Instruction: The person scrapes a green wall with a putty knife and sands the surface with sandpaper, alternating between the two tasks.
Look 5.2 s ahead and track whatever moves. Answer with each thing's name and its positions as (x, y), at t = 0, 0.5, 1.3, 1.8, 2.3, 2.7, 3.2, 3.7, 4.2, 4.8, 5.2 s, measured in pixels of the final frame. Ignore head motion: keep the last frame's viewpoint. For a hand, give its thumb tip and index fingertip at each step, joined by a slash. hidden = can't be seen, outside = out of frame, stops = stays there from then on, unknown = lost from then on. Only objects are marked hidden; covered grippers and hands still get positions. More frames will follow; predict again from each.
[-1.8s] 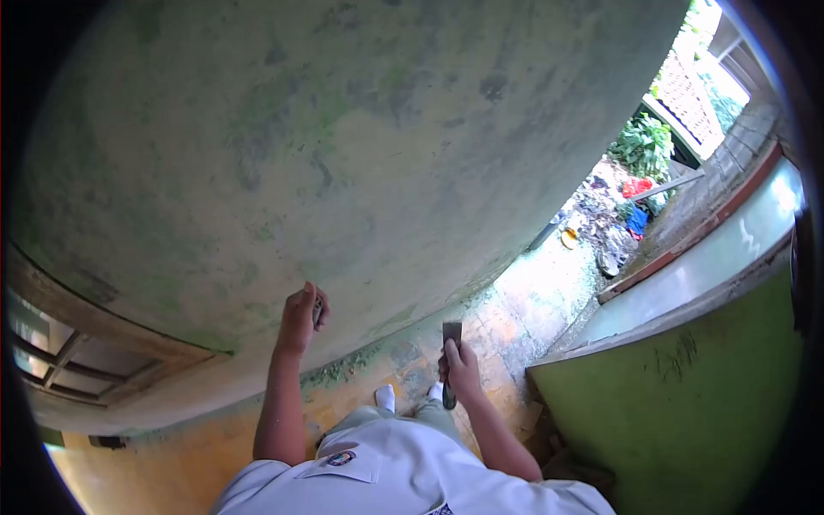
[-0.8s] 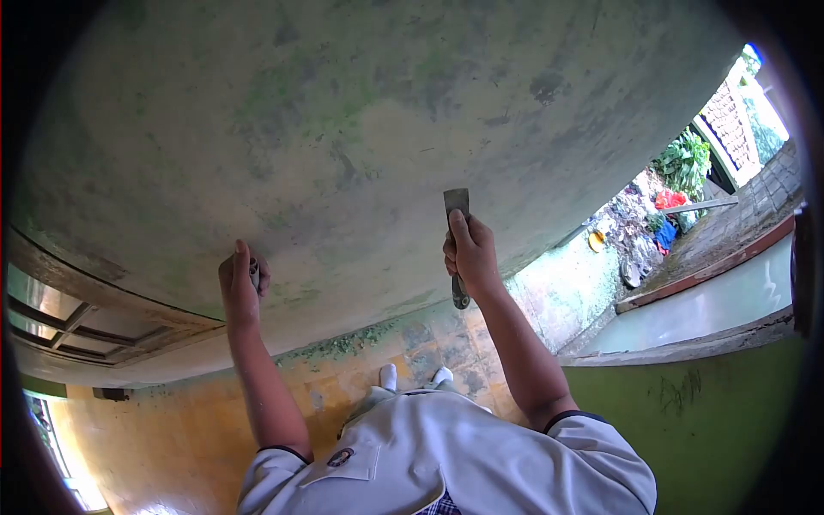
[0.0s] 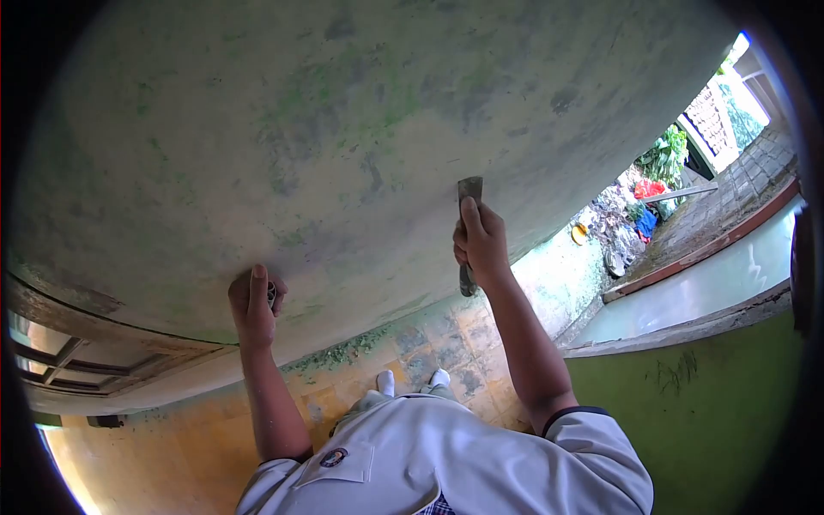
putty knife with black and yellow handle: (469, 237) (476, 252) (468, 236) (479, 242) (460, 245) (454, 250) (457, 315) (484, 309) (485, 325) (450, 315) (439, 279)
gray sheet of sandpaper: (270, 293) (270, 294) (274, 294) (276, 297) (276, 297) (272, 297) (368, 331) (488, 327) (505, 330) (538, 316) (546, 308)
right hand: (468, 200)/(465, 226) (478, 211)/(474, 238) (475, 200)/(470, 230) (485, 198)/(478, 228) (463, 200)/(455, 233) (456, 204)/(451, 236) (458, 295)/(445, 306) (513, 320)/(512, 318) (507, 336)/(503, 329) (548, 305)/(541, 307) (557, 300)/(552, 306)

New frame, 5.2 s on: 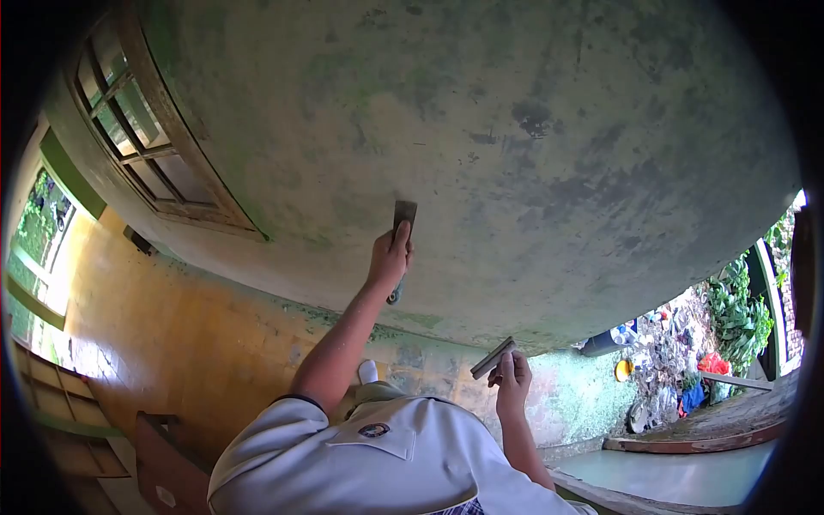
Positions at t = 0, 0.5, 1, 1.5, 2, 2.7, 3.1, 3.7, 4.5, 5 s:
putty knife with black and yellow handle: (399, 251) (391, 266) (392, 278) (388, 274) (388, 275) (390, 243) (389, 239) (390, 253) (384, 229) (383, 232)
gray sheet of sandpaper: (492, 358) (495, 355) (499, 357) (509, 363) (515, 368) (512, 370) (512, 365) (511, 363) (493, 360) (496, 356)
left hand: (407, 224)/(409, 251) (397, 240)/(398, 265) (398, 247)/(399, 274) (399, 238)/(399, 268) (399, 245)/(397, 273) (397, 208)/(399, 241) (396, 205)/(398, 238) (401, 226)/(400, 257) (398, 199)/(394, 230) (397, 206)/(392, 236)
right hand: (506, 357)/(501, 362) (512, 350)/(506, 355) (517, 352)/(510, 358) (525, 360)/(518, 367) (530, 365)/(522, 368) (524, 367)/(517, 372) (527, 362)/(519, 366) (526, 360)/(519, 364) (510, 355)/(502, 359) (512, 351)/(504, 356)

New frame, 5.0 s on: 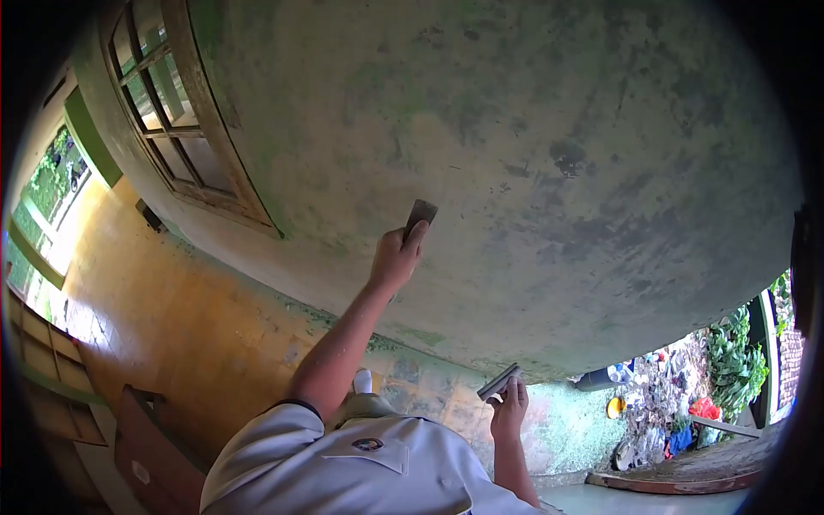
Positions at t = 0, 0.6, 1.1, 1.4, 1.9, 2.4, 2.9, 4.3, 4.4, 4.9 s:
putty knife with black and yellow handle: (407, 248) (386, 276) (376, 271) (382, 259) (396, 295) (400, 373) (367, 329) (313, 265) (312, 260) (320, 263)
gray sheet of sandpaper: (498, 382) (503, 385) (500, 384) (495, 384) (476, 368) (434, 360) (396, 310) (340, 262) (341, 260) (349, 280)
left hand: (424, 225)/(414, 253) (404, 241)/(398, 270) (393, 235)/(389, 266) (398, 233)/(389, 266) (401, 259)/(400, 294) (440, 352)/(444, 352) (392, 307)/(400, 316) (330, 263)/(341, 259) (326, 257)/(339, 254) (335, 267)/(348, 262)
right hand: (515, 379)/(507, 383) (520, 383)/(512, 387) (516, 382)/(509, 387) (511, 382)/(504, 387) (492, 363)/(486, 366) (444, 344)/(442, 344) (405, 305)/(408, 295) (342, 262)/(350, 256) (345, 262)/(354, 255) (355, 286)/(360, 267)

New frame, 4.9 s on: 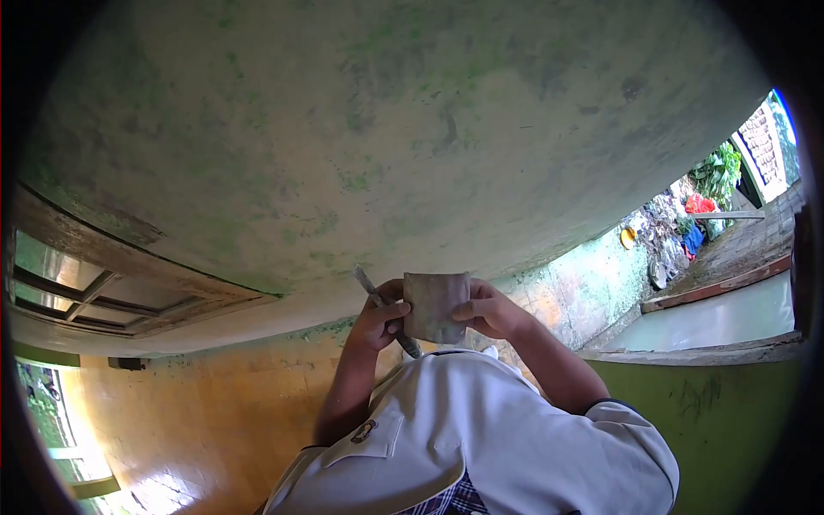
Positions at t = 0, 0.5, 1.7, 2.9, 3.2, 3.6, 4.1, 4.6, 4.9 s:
putty knife with black and yellow handle: (386, 313) (401, 309) (381, 318) (347, 317) (353, 316) (375, 302) (478, 269) (555, 262) (563, 259)
gray sheet of sandpaper: (436, 308) (452, 297) (669, 43) (531, 136) (652, 80) (602, 124) (570, 165) (681, 141) (670, 146)
left hand: (409, 306)/(413, 288) (426, 298)/(415, 279) (404, 301)/(399, 276) (365, 306)/(359, 282) (371, 303)/(367, 281) (394, 293)/(393, 271) (496, 263)/(490, 247) (568, 255)/(559, 246) (574, 254)/(567, 245)
right hand: (457, 312)/(435, 286) (470, 301)/(454, 282) (625, 40)/(657, 11) (513, 144)/(534, 113) (627, 71)/(665, 64) (582, 135)/(589, 117) (553, 192)/(568, 152) (658, 140)/(686, 133) (651, 160)/(658, 138)

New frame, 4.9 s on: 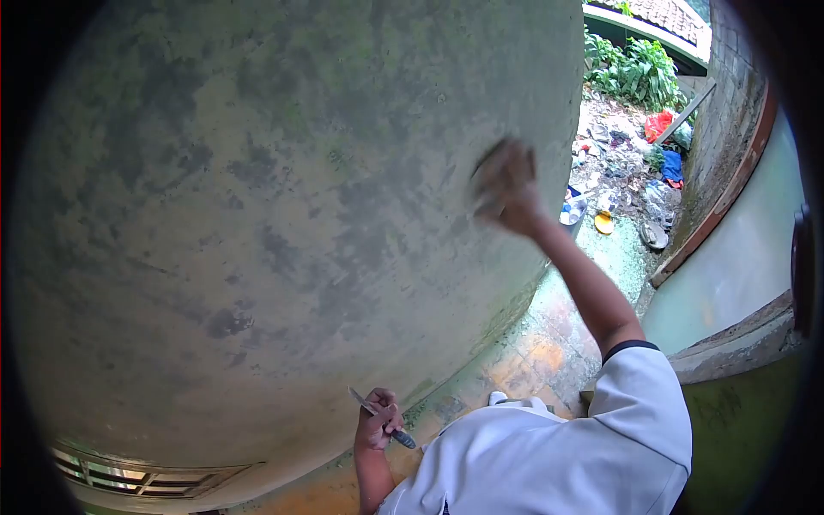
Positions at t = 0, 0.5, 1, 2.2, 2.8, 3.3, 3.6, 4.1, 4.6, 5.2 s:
putty knife with black and yellow handle: (381, 418) (390, 420) (365, 447) (266, 504) (264, 496) (271, 508) (270, 514) (267, 511) (275, 508) outside
gray sheet of sandpaper: (497, 170) (449, 283) (433, 287) (231, 367) (226, 415) (150, 413) (105, 412) (210, 449) (145, 426) (286, 506)
left hand: (394, 408)/(390, 398) (403, 409)/(399, 401) (378, 438)/(371, 432) (268, 498)/(265, 495) (272, 493)/(270, 489) (273, 499)/(273, 495) (272, 507)/(270, 502) (271, 512)/(271, 500) (258, 493)/(281, 502) outside/(281, 502)
right hand: (478, 214)/(473, 177) (448, 318)/(441, 284) (410, 310)/(441, 268) (253, 387)/(227, 367) (258, 425)/(217, 424) (184, 430)/(150, 425) (140, 431)/(108, 420) (234, 456)/(207, 457) (166, 436)/(147, 433) (283, 503)/(285, 503)

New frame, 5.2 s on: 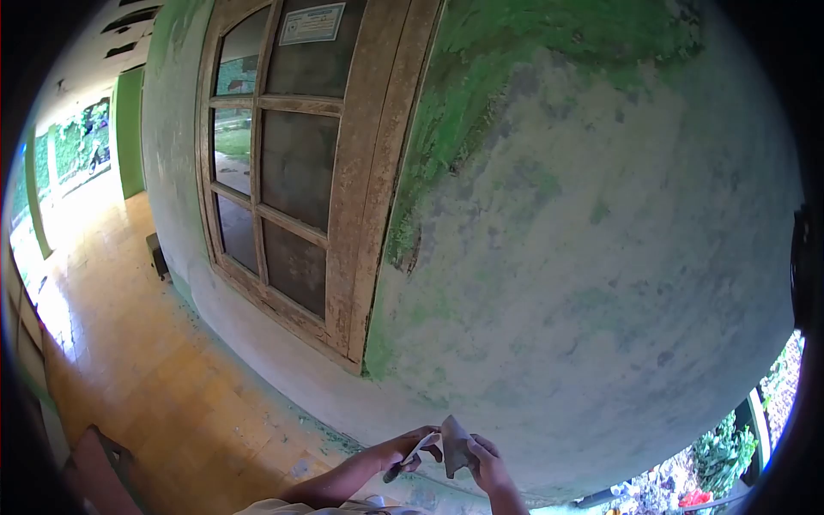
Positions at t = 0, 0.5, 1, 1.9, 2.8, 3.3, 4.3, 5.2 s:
putty knife with black and yellow handle: (411, 457) (385, 504) (365, 436) (426, 229) (452, 177) (463, 158) (468, 161) (461, 186)
gray sheet of sandpaper: (457, 445) (426, 491) (360, 403) (308, 255) (315, 255) (314, 254) (312, 258) (292, 284)
left hand: (434, 434)/(444, 437) (418, 494)/(419, 501) (363, 409)/(367, 410) (306, 260)/(314, 253) (313, 260)/(319, 254) (312, 258)/(319, 253) (309, 265)/(315, 259) (293, 292)/(294, 287)
right hand: (469, 443)/(457, 443) (435, 493)/(431, 496) (360, 442)/(368, 434) (441, 188)/(435, 208) (461, 121)/(455, 144) (461, 107)/(461, 129) (464, 108)/(466, 134) (460, 128)/(460, 153)

